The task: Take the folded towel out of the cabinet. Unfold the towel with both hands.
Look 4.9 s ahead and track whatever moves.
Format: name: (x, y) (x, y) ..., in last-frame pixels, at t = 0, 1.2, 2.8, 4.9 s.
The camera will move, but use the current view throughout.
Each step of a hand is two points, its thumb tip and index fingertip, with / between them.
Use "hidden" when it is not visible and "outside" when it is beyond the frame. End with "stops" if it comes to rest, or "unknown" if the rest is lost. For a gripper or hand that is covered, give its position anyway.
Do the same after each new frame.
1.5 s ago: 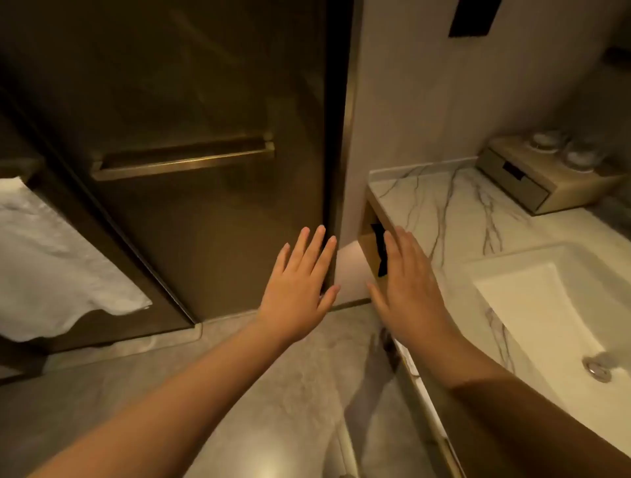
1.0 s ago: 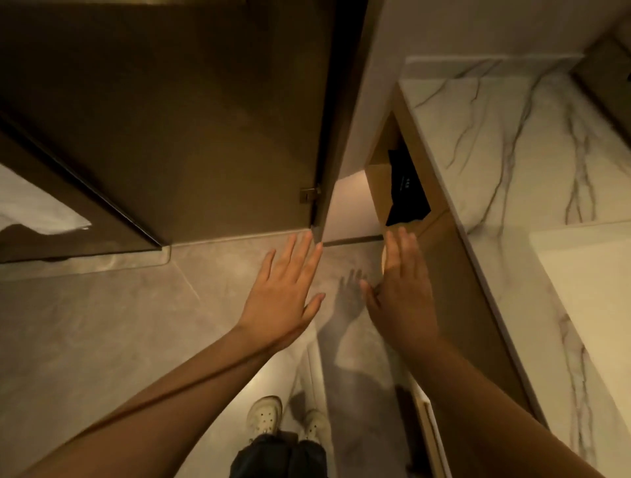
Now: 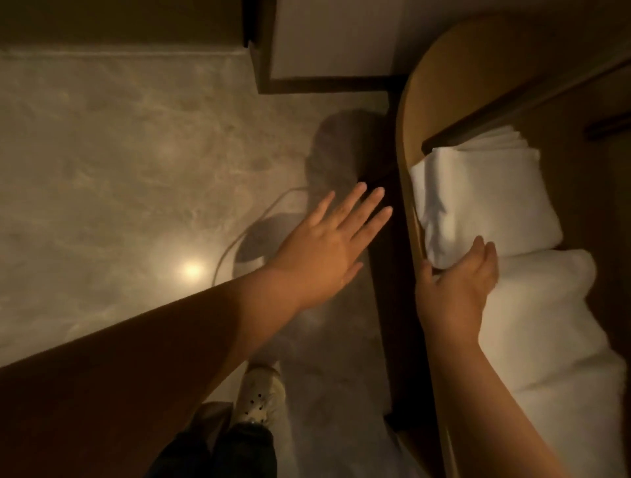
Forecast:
left hand: (365, 256)/(387, 200) (392, 211)/(431, 196) unknown
right hand: (428, 259)/(481, 236) (425, 258)/(447, 233) unknown

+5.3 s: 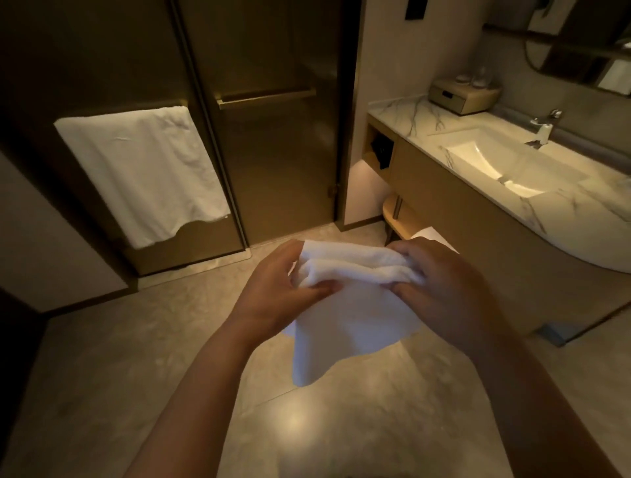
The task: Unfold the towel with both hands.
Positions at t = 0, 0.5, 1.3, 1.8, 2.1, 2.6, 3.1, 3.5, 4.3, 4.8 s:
white towel: (352, 306) (466, 380) (475, 399) (473, 387) (441, 400) (450, 388) (404, 407) (426, 390) (377, 405) (383, 402)
left hand: (340, 282)/(324, 255) (461, 336)/(438, 339) (469, 383)/(456, 299) (396, 325)/(396, 342) (406, 331)/(403, 322) (368, 321)/(372, 321) (389, 319)/(395, 310) (361, 319)/(359, 301) (398, 303)/(397, 295) (399, 302)/(392, 302)
right hand: (383, 278)/(381, 251) (485, 318)/(462, 293) (485, 301)/(472, 284) (508, 310)/(499, 282) (501, 311)/(494, 296) (529, 302)/(522, 284) (420, 334)/(412, 306) (432, 309)/(423, 295) (413, 299)/(408, 277) (416, 285)/(420, 258)

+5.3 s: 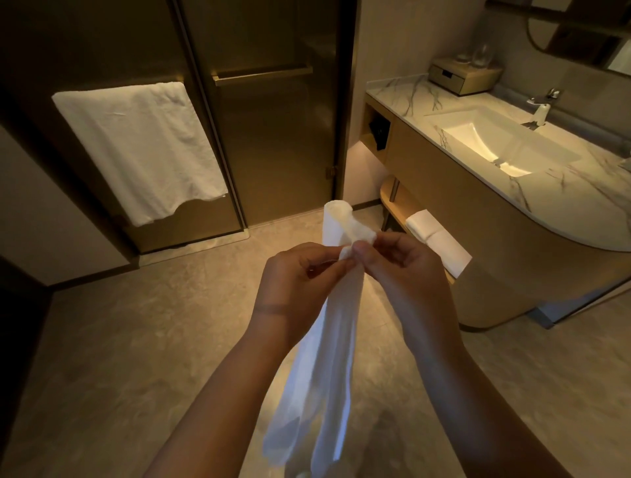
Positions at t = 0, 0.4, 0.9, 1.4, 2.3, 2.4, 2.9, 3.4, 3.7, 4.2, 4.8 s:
white towel: (327, 345) (349, 339) (370, 316) (393, 360) (355, 353) (355, 353) (363, 339) (336, 342) (339, 361) (347, 348) (355, 341)
left hand: (352, 259)/(360, 244) (325, 251)/(335, 250) (286, 256)/(302, 253) (391, 270)/(391, 268) (366, 249)/(373, 245) (362, 242)/(366, 235) (354, 234)/(358, 231) (355, 249)/(359, 248) (355, 251)/(357, 244) (365, 247)/(375, 238) (364, 260)/(368, 243)
right hand: (357, 243)/(357, 237) (397, 242)/(387, 246) (445, 237)/(436, 233) (407, 257)/(399, 248) (382, 267)/(380, 257) (382, 271)/(383, 257) (412, 293)/(410, 282) (372, 269)/(370, 259) (362, 269)/(363, 253) (370, 259)/(370, 246) (374, 254)/(369, 247)

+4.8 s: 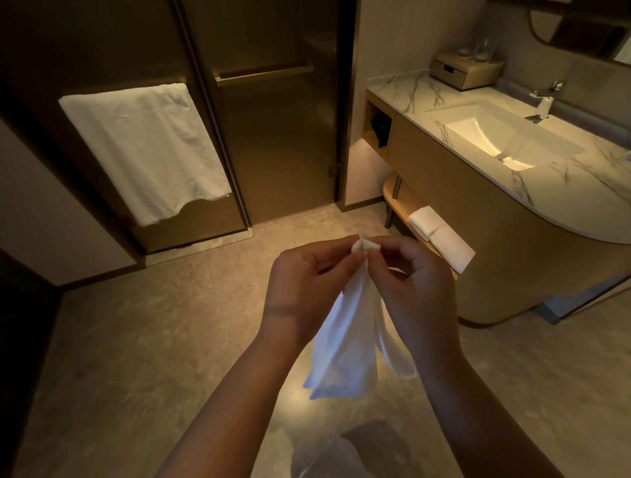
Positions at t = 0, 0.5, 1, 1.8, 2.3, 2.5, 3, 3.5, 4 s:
white towel: (352, 330) (342, 325) (342, 311) (340, 339) (345, 337) (348, 334) (357, 340) (353, 333) (318, 234)
left hand: (360, 252)/(364, 235) (329, 247)/(337, 238) (263, 239)/(270, 231) (254, 249)/(260, 242) (232, 264)/(238, 257) (245, 269)/(251, 262) (267, 280)/(275, 272) (272, 273)/(277, 263) (264, 192)/(267, 186)
right hand: (370, 245)/(364, 239) (376, 248)/(373, 243) (428, 249)/(425, 244) (443, 268)/(446, 272) (458, 275)/(461, 278) (451, 275)/(456, 277) (448, 290)/(451, 292) (418, 273)/(420, 272) (372, 193)/(373, 193)

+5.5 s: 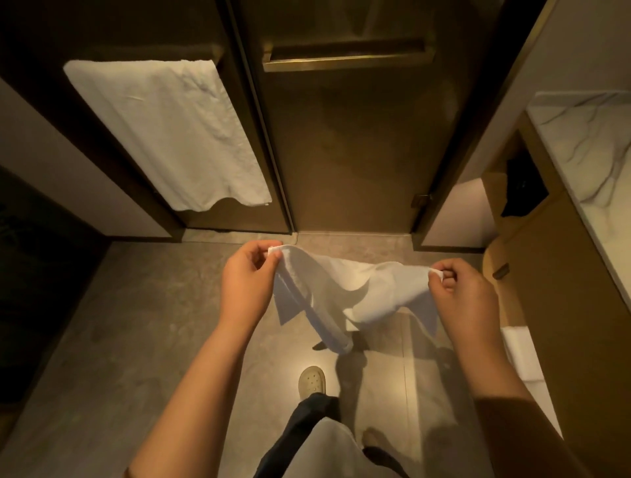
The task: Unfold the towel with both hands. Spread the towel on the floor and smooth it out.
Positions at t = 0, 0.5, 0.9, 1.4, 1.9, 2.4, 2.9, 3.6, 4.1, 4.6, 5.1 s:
white towel: (350, 294) (327, 244) (360, 217) (376, 198) (357, 198) (354, 242) (354, 263) stops
left hand: (277, 246)/(285, 242) (273, 177)/(279, 172) (301, 165)/(307, 161) (321, 154)/(325, 151) (319, 168)/(322, 167) (324, 218)/(326, 217) (330, 244)/(331, 244) (330, 270)/(328, 272) (347, 263)/(347, 258) (340, 265)/(340, 261) (337, 256)/(337, 257)
right hand: (432, 272)/(433, 268) (404, 214)/(406, 209) (428, 183)/(428, 189) (423, 166)/(428, 161) (397, 178)/(401, 173) (387, 222)/(385, 221) (382, 251)/(381, 249) (373, 278)/(375, 278) (386, 264)/(389, 259) stops

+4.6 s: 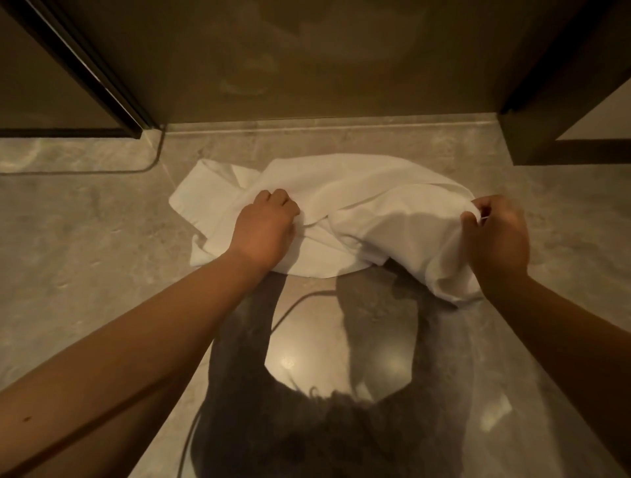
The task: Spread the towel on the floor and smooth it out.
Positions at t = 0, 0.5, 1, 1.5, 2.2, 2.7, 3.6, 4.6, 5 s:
white towel: (333, 219) (331, 220) (325, 231) (337, 242) (320, 271) (317, 298) (336, 296) (347, 349) (344, 349)
left hand: (289, 223)/(290, 211) (270, 192)/(274, 195) (249, 201)/(255, 201) (212, 215)/(217, 211) (219, 345)/(224, 331) (232, 368)/(245, 336) (287, 281)/(307, 249) (307, 296)/(315, 252) (297, 278)/(284, 280)
right hand: (467, 210)/(474, 206) (467, 204)/(471, 205) (474, 227)/(460, 246) (508, 204)/(492, 199) (439, 370)/(434, 369) (424, 357)/(415, 341) (417, 264)/(397, 247) (424, 264)/(417, 249) (390, 269)/(381, 248)

